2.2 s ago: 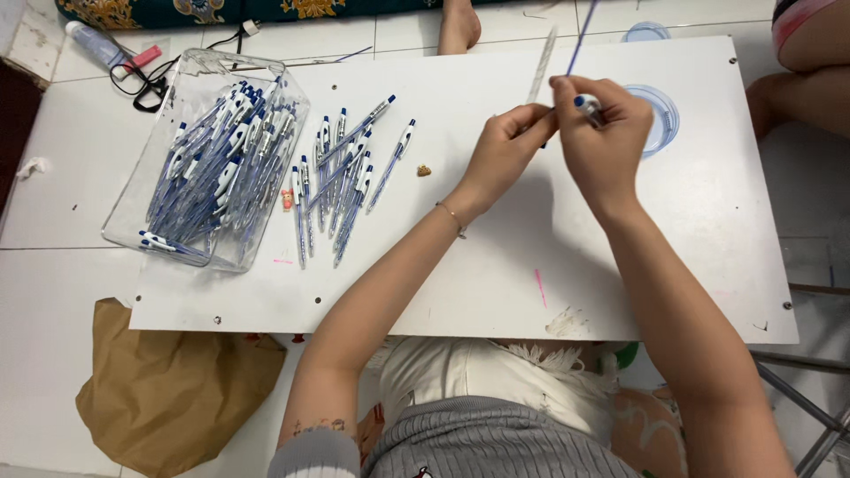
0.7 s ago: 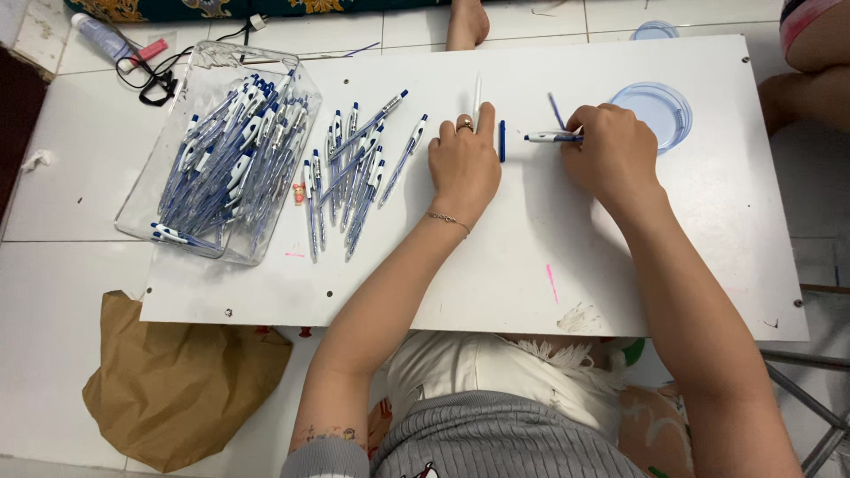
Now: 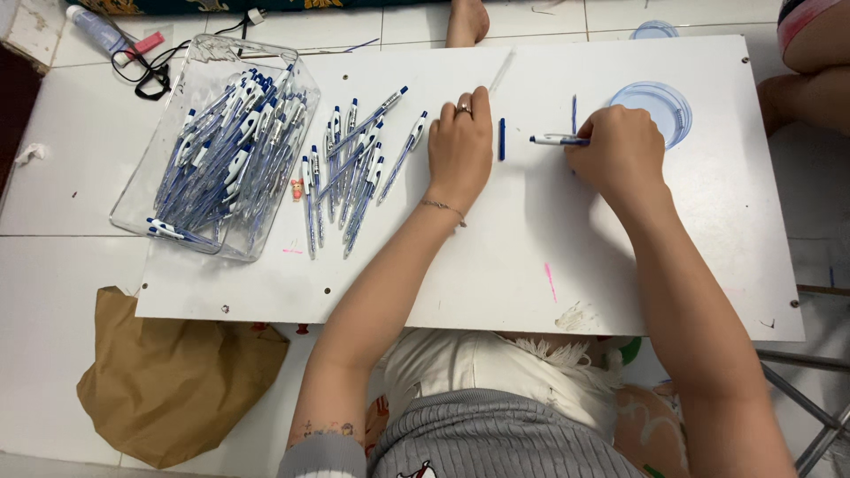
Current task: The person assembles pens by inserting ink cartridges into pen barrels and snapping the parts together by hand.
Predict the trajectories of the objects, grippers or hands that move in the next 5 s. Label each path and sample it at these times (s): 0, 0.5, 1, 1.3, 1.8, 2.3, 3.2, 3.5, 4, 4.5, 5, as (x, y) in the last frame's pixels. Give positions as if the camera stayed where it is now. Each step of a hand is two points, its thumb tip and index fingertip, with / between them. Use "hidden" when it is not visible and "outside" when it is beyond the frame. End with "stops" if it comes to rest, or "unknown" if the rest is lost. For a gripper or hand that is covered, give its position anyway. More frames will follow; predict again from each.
blue and white click pen: (571, 139) (575, 163) (583, 155) (576, 150) (573, 66) (582, 70) (586, 117) (550, 158) (628, 66) (625, 79) (665, 83)
clear pen barrel with white clip: (494, 84) (562, 68) (546, 60) stops
thin blue ink cartridge: (574, 126) (587, 164) (563, 160) stops
short blue pen plunger: (502, 139) (505, 142) (508, 146) (529, 169) (503, 161) stops
clear click pen with white clip: (402, 157) (402, 157) (402, 157) (402, 157) (409, 134) (415, 133) (502, 115) (503, 119) (511, 135) (503, 144) (501, 132)
short blue pen plunger: hidden hidden hidden hidden hidden hidden hidden hidden hidden (520, 110) (598, 105)
left hand: (471, 121)/(479, 97) (516, 75)/(540, 66) (496, 132)/(508, 131) (531, 156)/(532, 153) (426, 147)/(419, 143) (432, 157)/(415, 134) (511, 117)/(513, 78) (509, 120)/(513, 89) (506, 152)/(541, 103) (512, 131)/(538, 119) (487, 99)/(483, 104)
right hand: (588, 150)/(583, 145) (589, 177)/(610, 180) (590, 177)/(597, 178) (582, 167)/(591, 162) (590, 69)/(571, 60) (602, 71)/(579, 52) (523, 98)/(518, 108) (500, 117)/(504, 126) (548, 84)/(543, 93) (556, 94)/(548, 104) (630, 117)/(631, 122)

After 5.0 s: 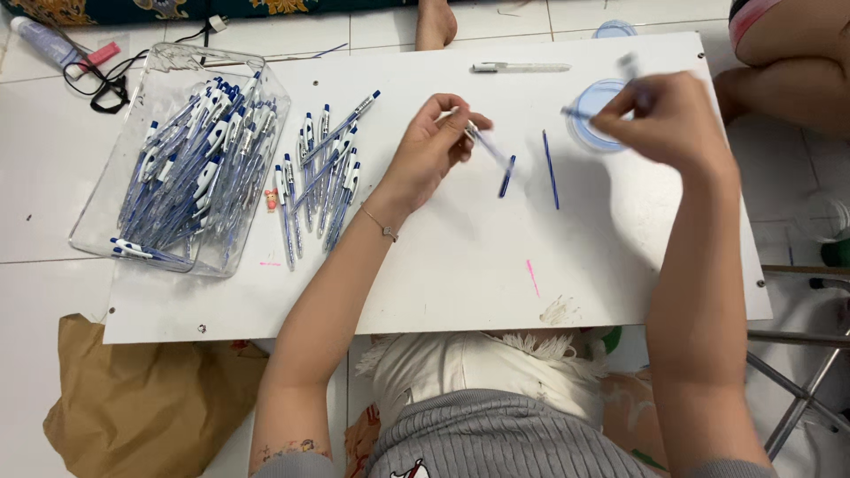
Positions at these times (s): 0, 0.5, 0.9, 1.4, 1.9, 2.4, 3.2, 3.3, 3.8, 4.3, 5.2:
blue and white click pen: (637, 88) (525, 159) (507, 159) (554, 116) (739, 52) (650, 78) (658, 52) (642, 49) (554, 86) (539, 90) (548, 42)
clear click pen with white clip: (483, 142) (482, 83) (482, 83) (498, 87) (656, 50) (626, 71) (623, 79) (601, 76) (511, 100) (507, 91) (513, 79)
short blue pen plunger: (582, 116) (513, 167) (506, 170) (485, 180) stops
thin blue ink cartridge: hidden hidden hidden hidden (505, 125) (507, 122) (541, 159) (542, 156) (511, 196) stops
left hand: (466, 109)/(462, 114) (451, 113)/(461, 109) (458, 111)/(467, 110) (473, 114)/(485, 115) (498, 136)/(516, 140) (498, 141)/(517, 129) (551, 203)/(541, 181) (558, 211)/(545, 180) (405, 156)/(391, 131) (353, 183)/(349, 163) (416, 117)/(424, 88)
right hand: (606, 122)/(608, 126) (527, 182)/(533, 177) (503, 182)/(513, 154) (510, 110)/(506, 120) (678, 23)/(649, 56) (584, 72)/(585, 84) (620, 51)/(631, 32) (597, 59)/(607, 47) (537, 95)/(539, 92) (538, 90)/(528, 78) (548, 44)/(535, 49)

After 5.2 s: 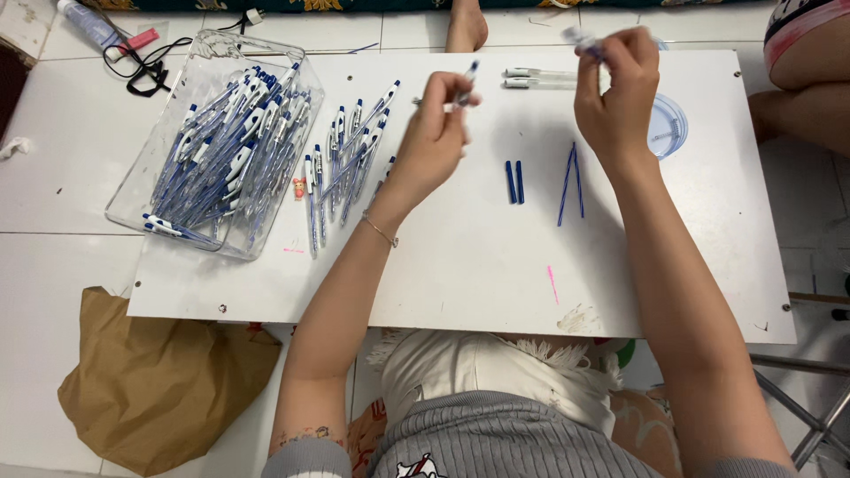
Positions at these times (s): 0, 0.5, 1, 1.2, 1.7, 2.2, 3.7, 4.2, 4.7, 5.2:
blue and white click pen: (591, 50) (591, 138) (656, 97) (608, 93) (611, 89) (621, 86) (567, 119) (753, 73) (696, 76) (666, 68)
thin blue ink cartridge: (564, 187) (564, 187) (564, 187) (564, 187) (564, 187) (564, 187) (564, 187) (564, 187) (564, 187) (589, 166)
clear click pen with white clip: (458, 96) (511, 122) (521, 115) (530, 145) (510, 180) (494, 189) (537, 122) (686, 91) (681, 132) (651, 111)
short blue pen plunger: hidden hidden hidden hidden (556, 134) (556, 121) (529, 176) stops
thin blue ink cartridge: hidden hidden hidden hidden hidden hidden hidden (562, 125) (561, 166) (568, 173)
left hand: (455, 116)/(466, 87) (522, 132)/(513, 98) (515, 148)/(525, 84) (517, 168)/(549, 114) (508, 192)/(550, 141) (494, 198)/(541, 153) (498, 125)/(509, 121) (526, 148)/(539, 147) (546, 182)/(556, 178) (595, 227)/(586, 195)
right hand: (591, 52)/(577, 56) (562, 121)/(541, 121) (601, 93)/(576, 87) (557, 104)/(552, 103) (566, 109)/(565, 118) (587, 85)/(579, 102) (542, 120)/(538, 119) (721, 41)/(689, 60) (661, 89)/(677, 121) (649, 75)/(648, 83)

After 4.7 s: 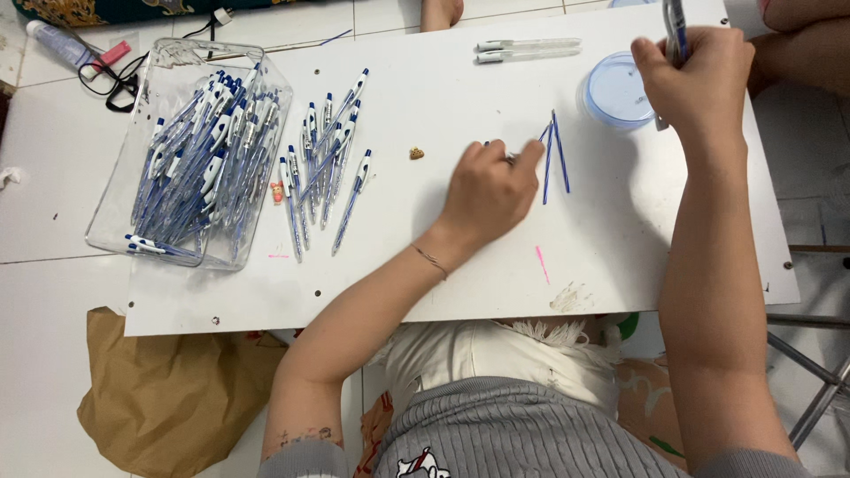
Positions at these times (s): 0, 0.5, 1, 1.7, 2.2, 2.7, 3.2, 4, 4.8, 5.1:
blue and white click pen: (675, 29) (642, 25) (536, 62) (543, 65) (550, 46) (517, 76) (618, 14) (574, 105) (561, 119) (587, 29)
thin blue ink cartridge: (547, 163) (551, 146) (550, 143) (555, 143) (564, 162) stops
clear click pen with white clip: (663, 93) (629, 74) (522, 81) (526, 70) (533, 61) stops
thin blue ink cartridge: (537, 143) (548, 149) (551, 143) (553, 144) (561, 160) stops
clear click pen with white clip: (352, 200) (352, 200) (352, 200) (352, 200) (352, 200) (367, 158) (461, 99) (476, 110) (470, 112) (490, 125)
left hand: (523, 162)/(533, 156) (581, 203)/(568, 171) (583, 206)/(581, 169) (576, 201)/(564, 199) (411, 191)/(410, 162) (373, 189)/(384, 169) (480, 97)/(485, 83) (495, 111)/(501, 87) (497, 115)/(500, 96) (506, 135)/(517, 115)
right hand: (639, 48)/(658, 82) (624, 34)/(624, 43) (543, 67)/(536, 66) (555, 71)/(560, 82) (554, 55)/(544, 41) (530, 84)/(519, 70) (597, 15)/(558, 30) (541, 101)/(515, 97) (525, 106)/(511, 103) (554, 49)/(535, 53)

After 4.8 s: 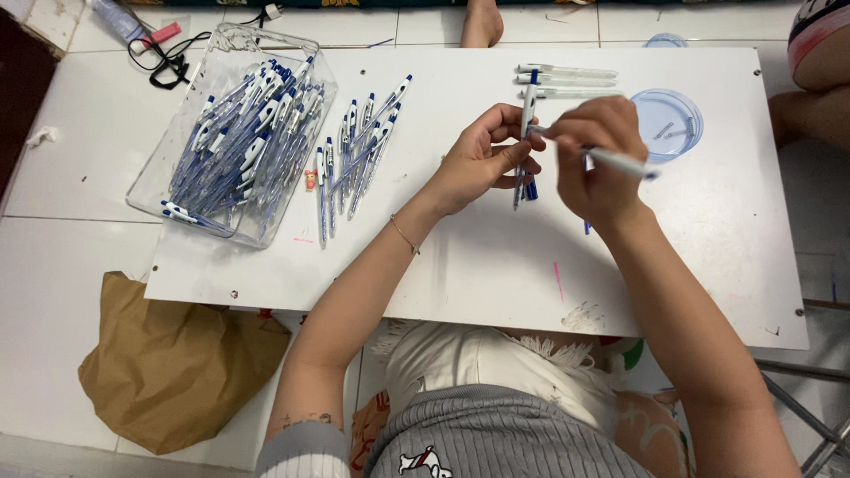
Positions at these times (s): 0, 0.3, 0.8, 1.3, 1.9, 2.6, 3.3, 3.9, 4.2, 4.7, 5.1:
blue and white click pen: (598, 154) (632, 73) (726, 60) (583, 151) (553, 163) (588, 112) (617, 120) (596, 116) (604, 117) (669, 89) (633, 94)
clear click pen with white clip: (525, 138) (541, 153) (540, 183) (504, 117) (517, 57) (600, 95) (651, 87) (616, 93) (623, 97) (701, 76) (658, 86)
short blue pen plunger: hidden hidden (642, 73) (563, 156) (551, 181) (549, 173) stops
thin blue ink cartridge: hidden hidden hidden hidden hidden hidden (576, 120) (611, 190) stops
left hand: (532, 141)/(537, 124) (539, 162)/(552, 144) (537, 184)/(570, 131) (477, 95)/(465, 85) (483, 100)/(483, 88) (533, 135)/(550, 137) (528, 149)/(526, 145) (588, 223)/(576, 197) (597, 245)/(585, 206) (594, 244)/(610, 205) (592, 252)/(605, 215)
right hand: (565, 137)/(550, 133) (597, 87)/(578, 88) (683, 43)/(671, 62) (586, 162)/(594, 164) (556, 174)/(555, 175) (571, 106)/(560, 105) (636, 119)/(615, 108) (605, 124)/(608, 113) (609, 126)/(610, 124) (673, 105)/(677, 105) (630, 90)/(669, 31)

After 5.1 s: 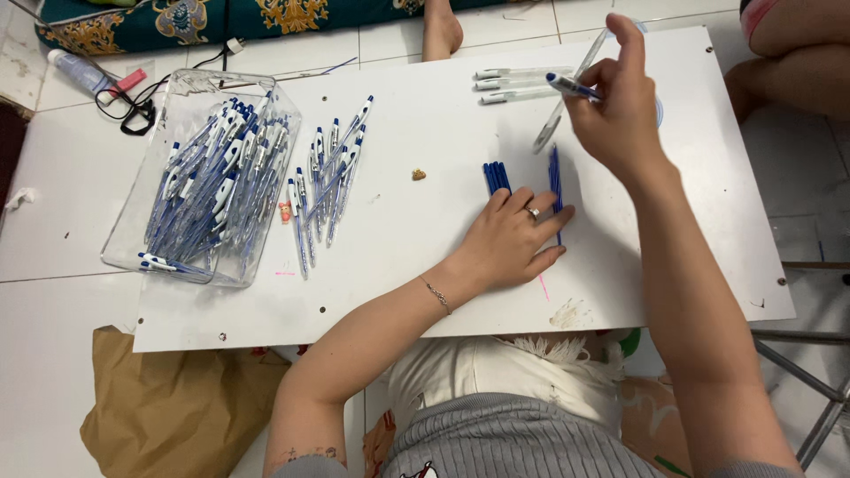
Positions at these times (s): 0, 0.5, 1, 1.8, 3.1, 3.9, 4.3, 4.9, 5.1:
blue and white click pen: (578, 89) (540, 102) (529, 105) (526, 99) (561, 144) (523, 179) (523, 100) (565, 107) (543, 121)
thin blue ink cartridge: (556, 189) (566, 184) (567, 188) (553, 229) stops
thin blue ink cartridge: (554, 190) (564, 185) (564, 189) (549, 232) stops
thin blue ink cartridge: (552, 186) (563, 183) (565, 186) (558, 223) stops
clear click pen with white clip: (568, 93) (521, 108) (515, 109) stops
thin blue ink cartridge: (552, 197) (560, 188) (562, 193) (546, 234) stops
clear click pen with white clip: hidden hidden hidden (352, 133) (446, 154) (451, 160) (474, 181) (464, 195) (487, 178)
left hand: (562, 247)/(570, 209) (564, 246)/(561, 216) (564, 235)/(555, 225) (383, 150)/(379, 133) (431, 118)/(456, 93) (445, 129)/(469, 108) (486, 154)/(503, 145) (486, 163)/(506, 174) (500, 166)/(509, 167)
right hand: (575, 86)/(600, 25) (548, 108)/(536, 93) (544, 107)/(533, 95) (547, 103)/(528, 83) (519, 131)/(501, 132) (471, 161)/(470, 163) (505, 130)/(492, 121) (514, 129)/(518, 145) (508, 137)/(523, 154)

